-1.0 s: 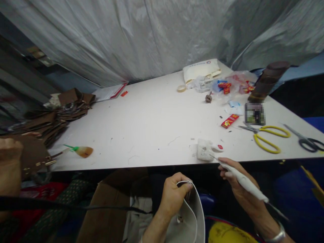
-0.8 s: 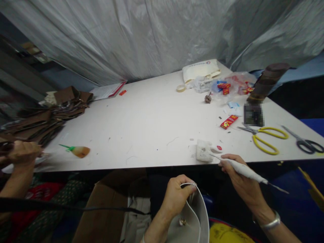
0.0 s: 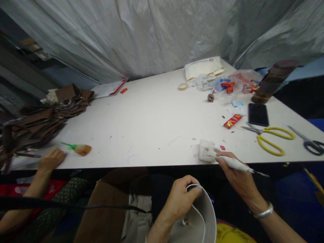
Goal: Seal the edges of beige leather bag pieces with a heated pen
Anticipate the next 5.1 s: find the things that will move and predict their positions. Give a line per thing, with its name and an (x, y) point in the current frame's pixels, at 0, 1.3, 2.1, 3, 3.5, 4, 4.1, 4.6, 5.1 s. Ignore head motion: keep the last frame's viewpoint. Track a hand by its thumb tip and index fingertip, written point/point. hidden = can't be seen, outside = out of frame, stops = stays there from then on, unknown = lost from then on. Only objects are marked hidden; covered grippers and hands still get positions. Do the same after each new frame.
white heated pen: (235, 164) (232, 182) (242, 169) (233, 167) (230, 178) (223, 179) (223, 180) (244, 215) (226, 202)
beige leather bag piece: (197, 217) (199, 234) (203, 226) (192, 226) (195, 229) (195, 230) (194, 230) (197, 232) (197, 234)
left hand: (198, 191)/(201, 190) (205, 196)/(205, 196) (204, 198)/(204, 198) (194, 191)/(195, 190) (197, 195)/(198, 195) stops
right hand: (218, 159)/(217, 157) (213, 183)/(212, 188) (223, 166)/(222, 174) (217, 160)/(216, 158) (212, 180)/(211, 186) (206, 181)/(206, 187) (206, 182)/(205, 187) (215, 206)/(211, 207) (206, 191)/(206, 190)

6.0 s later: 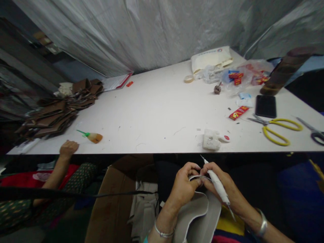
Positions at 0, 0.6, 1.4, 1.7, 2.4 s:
white heated pen: (218, 185) (218, 189) (220, 185) (220, 189) (225, 187)

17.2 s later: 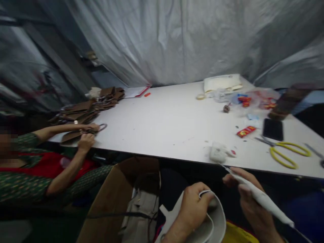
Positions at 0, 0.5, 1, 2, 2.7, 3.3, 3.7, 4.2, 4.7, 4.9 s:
white heated pen: (263, 199) (267, 171) (249, 162) (260, 182) (255, 191) (261, 178) (250, 163) (241, 160) (234, 174) (233, 174)
beige leather bag piece: (201, 221) (209, 211) (209, 208) (205, 220) (207, 224) (208, 207) (201, 200) (199, 208) (199, 213) (200, 214)
left hand: (212, 194)/(215, 198) (216, 196)/(220, 198) (216, 194)/(219, 193) (221, 196)/(220, 194) (224, 198)/(222, 198) (217, 195)/(215, 195) (206, 182)/(202, 181) (207, 182)/(203, 182) (208, 185)/(205, 185) (208, 185)/(205, 185)
right hand: (242, 184)/(234, 172) (244, 161)/(244, 161) (231, 155)/(232, 155) (237, 177)/(235, 183) (232, 184)/(232, 193) (239, 170)/(236, 176) (232, 155)/(232, 155) (226, 156)/(226, 155) (218, 173)/(217, 178) (216, 174)/(216, 179)

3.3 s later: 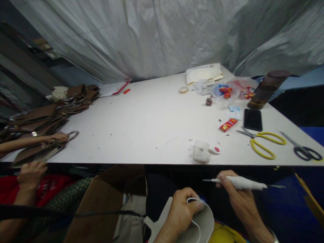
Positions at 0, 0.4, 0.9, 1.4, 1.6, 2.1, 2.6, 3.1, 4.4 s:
white heated pen: (243, 183) (231, 166) (222, 163) (217, 179) (215, 181) (215, 192) (228, 208) (214, 206) (223, 210)
beige leather bag piece: (191, 223) (183, 216) (182, 226) (181, 233) (182, 235) (180, 235) (181, 238) (182, 240) (151, 196)
left hand: (200, 206)/(199, 205) (188, 192)/(185, 190) (189, 192)/(186, 191) (190, 196)/(188, 194) (190, 197)/(188, 194) (189, 194)/(187, 192) (188, 195)/(186, 193) (190, 199)/(190, 197) (117, 202)/(116, 202)
right hand: (221, 175)/(219, 181) (213, 159)/(213, 158) (208, 159)/(208, 157) (200, 181)/(200, 185) (198, 183)/(199, 187) (196, 191)/(196, 194) (204, 196)/(199, 191) (196, 195)/(197, 191) (201, 194)/(202, 186)

